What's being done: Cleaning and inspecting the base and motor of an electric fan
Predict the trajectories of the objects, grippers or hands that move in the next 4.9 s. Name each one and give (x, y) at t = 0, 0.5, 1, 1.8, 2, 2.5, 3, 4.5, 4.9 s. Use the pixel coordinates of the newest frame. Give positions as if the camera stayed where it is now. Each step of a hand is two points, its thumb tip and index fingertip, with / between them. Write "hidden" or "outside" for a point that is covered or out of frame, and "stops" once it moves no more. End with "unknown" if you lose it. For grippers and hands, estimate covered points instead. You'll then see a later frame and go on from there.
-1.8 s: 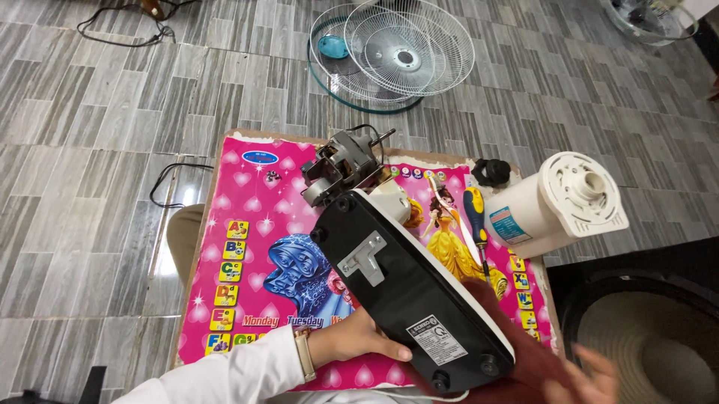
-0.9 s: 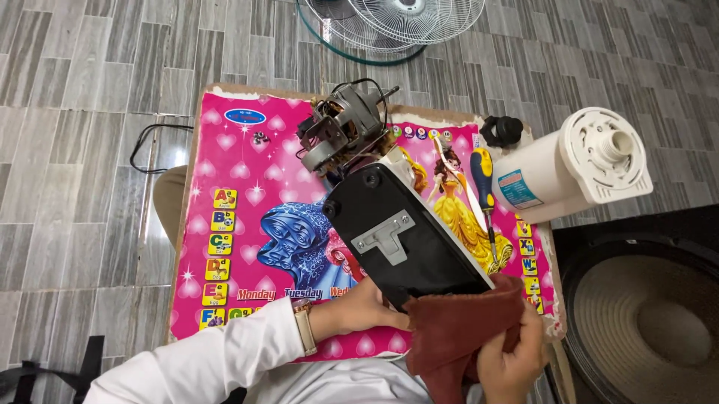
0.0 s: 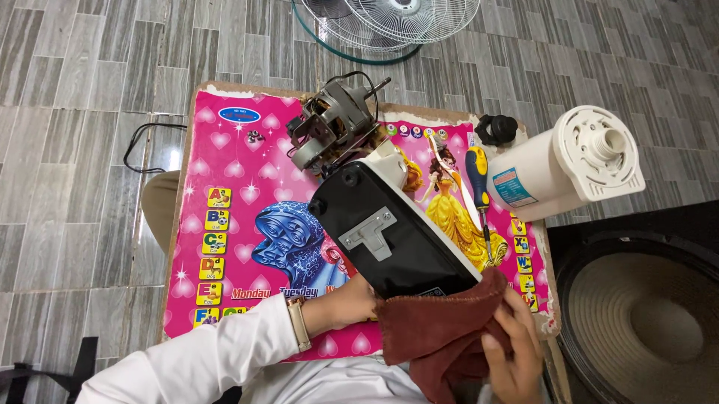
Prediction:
maroon cloth: (440, 331) (418, 308) (476, 323) (478, 380) (447, 360) (447, 369) (465, 373) (460, 375) (455, 357)
left hand: (391, 315)/(402, 286) (392, 315)/(406, 282) (375, 298)/(411, 292) (401, 334)/(417, 297) (392, 328)/(395, 310) (398, 331)/(412, 299) (398, 333)/(412, 301) (402, 330)/(416, 299) (406, 329)/(418, 297)
right hand: (485, 340)/(490, 308) (413, 311)/(405, 284) (488, 391)/(483, 393) (522, 315)/(528, 300) (442, 337)/(529, 305) (453, 348)/(496, 308) (481, 356)/(484, 317) (463, 354)/(485, 322) (485, 326)/(492, 323)

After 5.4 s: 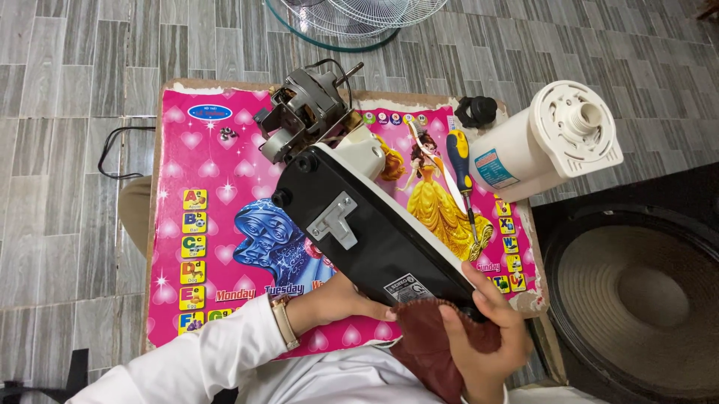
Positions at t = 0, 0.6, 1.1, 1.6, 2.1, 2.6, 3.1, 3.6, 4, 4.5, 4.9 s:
maroon cloth: (436, 345) (445, 361) (443, 360) (444, 359) (447, 359) (436, 357) (435, 362) (436, 363) (436, 363) (441, 360) (449, 354)
right hand: (443, 308)/(478, 305) (455, 334)/(466, 301) (473, 341)/(467, 306) (476, 331)/(469, 306) (467, 316)/(471, 302) (450, 320)/(460, 287) (450, 330)/(465, 310) (459, 323)/(461, 312) (463, 321)/(460, 315) (478, 326)/(475, 308) (473, 313)/(472, 289)

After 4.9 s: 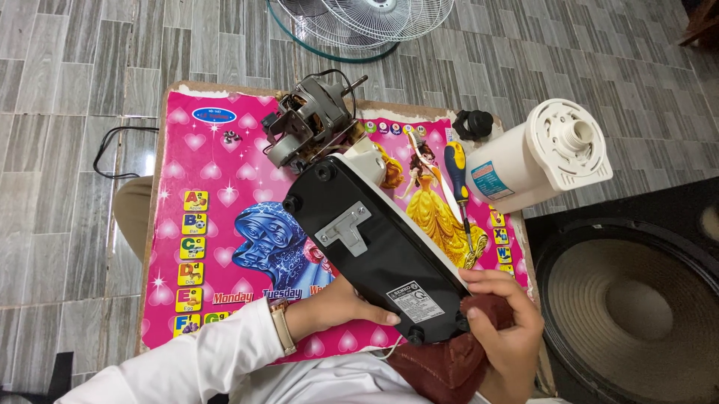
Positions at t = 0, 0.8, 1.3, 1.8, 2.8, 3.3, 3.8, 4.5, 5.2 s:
black and white fan base with attached motor: (377, 237) (378, 237) (379, 237) (381, 236) (380, 232) (384, 233) (381, 232) (380, 221) (389, 217)
maroon cloth: (447, 359) (439, 367) (440, 364) (434, 364) (451, 330) (449, 331) (448, 332) (447, 327) (440, 331)
left hand: (390, 322)/(400, 282) (390, 322)/(401, 284) (390, 323)/(401, 285) (392, 321)/(402, 286) (390, 321)/(404, 287) (394, 321)/(399, 291) (392, 321)/(403, 289) (406, 302)/(415, 261) (415, 291)/(417, 259)
right hand: (470, 319)/(470, 295) (445, 331)/(463, 321) (454, 328)/(457, 316) (460, 331)/(458, 321) (459, 318)/(458, 301) (481, 314)/(486, 312) (479, 309)/(483, 306) (476, 302)/(487, 283) (481, 287)/(474, 278)

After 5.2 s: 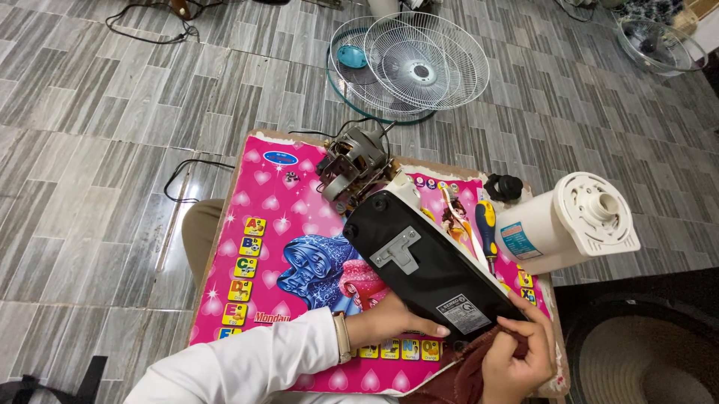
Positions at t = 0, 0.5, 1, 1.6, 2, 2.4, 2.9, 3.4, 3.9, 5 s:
maroon cloth: (463, 377) (455, 387) (439, 389) (446, 391) (439, 389) (442, 392) (436, 390) (433, 388) (428, 383) (430, 378)
right hand: (507, 338)/(499, 327) (475, 357)/(535, 323) (449, 343)/(465, 331) (455, 361)/(465, 336) (454, 346)/(465, 334) (472, 379)/(469, 349) (458, 354)/(470, 335) (461, 355)/(470, 334) (458, 355)/(470, 338) (456, 352)/(469, 338)

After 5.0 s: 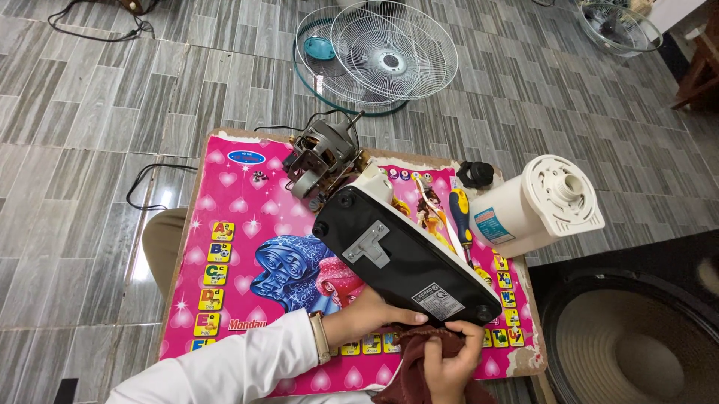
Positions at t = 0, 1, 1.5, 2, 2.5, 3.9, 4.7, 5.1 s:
maroon cloth: (413, 368) (413, 368) (410, 371) (414, 376) (420, 382) (410, 383) (420, 381) (420, 380)
right hand: (437, 340)/(450, 325) (441, 344)/(450, 326) (440, 341)/(449, 324) (429, 340)/(444, 329) (440, 355)/(451, 338) (429, 350)/(479, 314) (451, 346)/(466, 309) (450, 341)/(471, 303)

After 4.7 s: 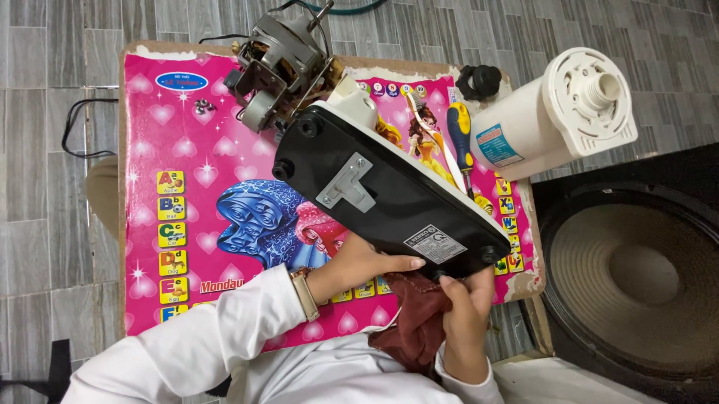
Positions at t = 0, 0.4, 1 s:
black and white fan base with attached motor: (382, 187) (384, 190) (372, 199)
right hand: (448, 285)/(464, 245) (446, 279)/(469, 238) (442, 271)/(461, 238)

